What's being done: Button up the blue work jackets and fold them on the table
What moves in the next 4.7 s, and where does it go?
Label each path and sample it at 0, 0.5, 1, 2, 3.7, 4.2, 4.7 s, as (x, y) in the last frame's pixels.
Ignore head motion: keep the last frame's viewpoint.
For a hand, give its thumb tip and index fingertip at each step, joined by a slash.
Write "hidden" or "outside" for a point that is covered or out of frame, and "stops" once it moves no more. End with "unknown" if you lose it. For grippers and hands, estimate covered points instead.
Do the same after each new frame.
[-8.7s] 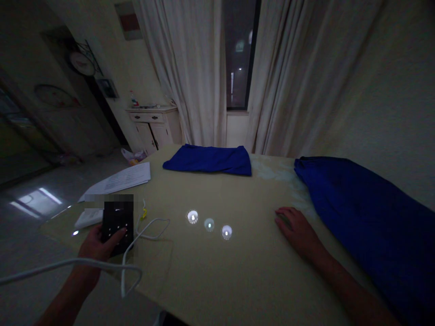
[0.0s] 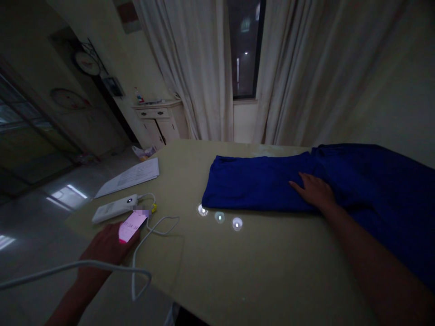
blue work jacket with yellow stripes: (262, 183) (263, 185) (282, 222) (264, 258) (262, 246) (267, 274) (268, 293)
right hand: (290, 181)/(299, 174) (292, 182)/(293, 180) (338, 244)/(321, 220) (308, 204)/(308, 195) unknown

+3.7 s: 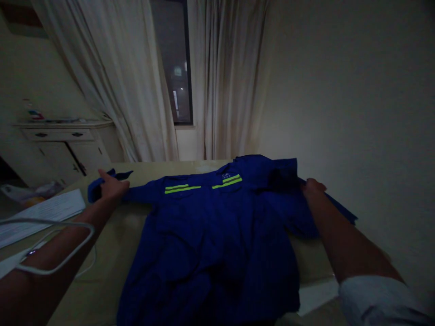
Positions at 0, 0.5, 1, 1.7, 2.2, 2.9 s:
blue work jacket with yellow stripes: (211, 237) (212, 240) (212, 246) (207, 236) (206, 238) (213, 240)
left hand: (130, 182)/(103, 170) (193, 308)/(213, 263) outside (217, 212)/(217, 202) (208, 209)/(208, 196) (216, 214)/(225, 208)

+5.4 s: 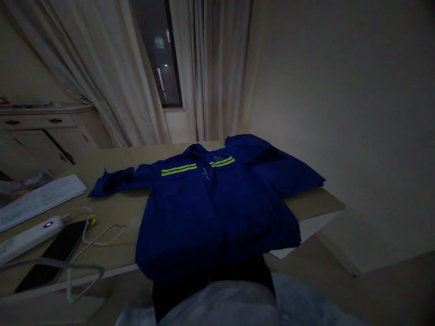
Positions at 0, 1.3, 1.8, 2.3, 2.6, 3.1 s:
blue work jacket with yellow stripes: (212, 208) (212, 208) (212, 208) (212, 209) (211, 206) (207, 200)

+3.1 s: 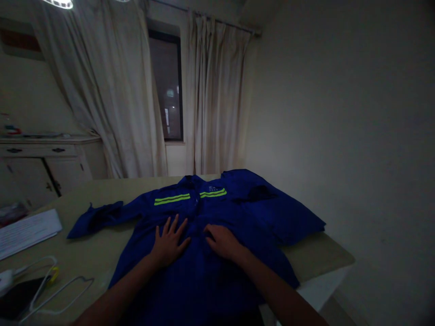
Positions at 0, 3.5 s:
blue work jacket with yellow stripes: (198, 244) (200, 258)
left hand: (189, 237)/(188, 221) outside

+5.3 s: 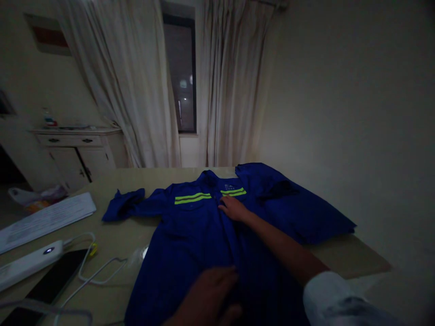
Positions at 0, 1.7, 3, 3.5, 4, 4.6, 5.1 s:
blue work jacket with yellow stripes: (221, 249) (217, 228) (211, 219) (214, 231) (216, 232) (218, 232) (222, 230)
left hand: (229, 285)/(233, 259) (152, 175)/(140, 165) (195, 197)/(205, 196) (162, 182)/(155, 172) unknown
right hand: (219, 207)/(219, 203) (217, 192)/(217, 189) (226, 193)/(218, 190) (204, 221)/(200, 206) (215, 171)/(208, 175) (247, 188)/(252, 180) (282, 186)/(297, 182)

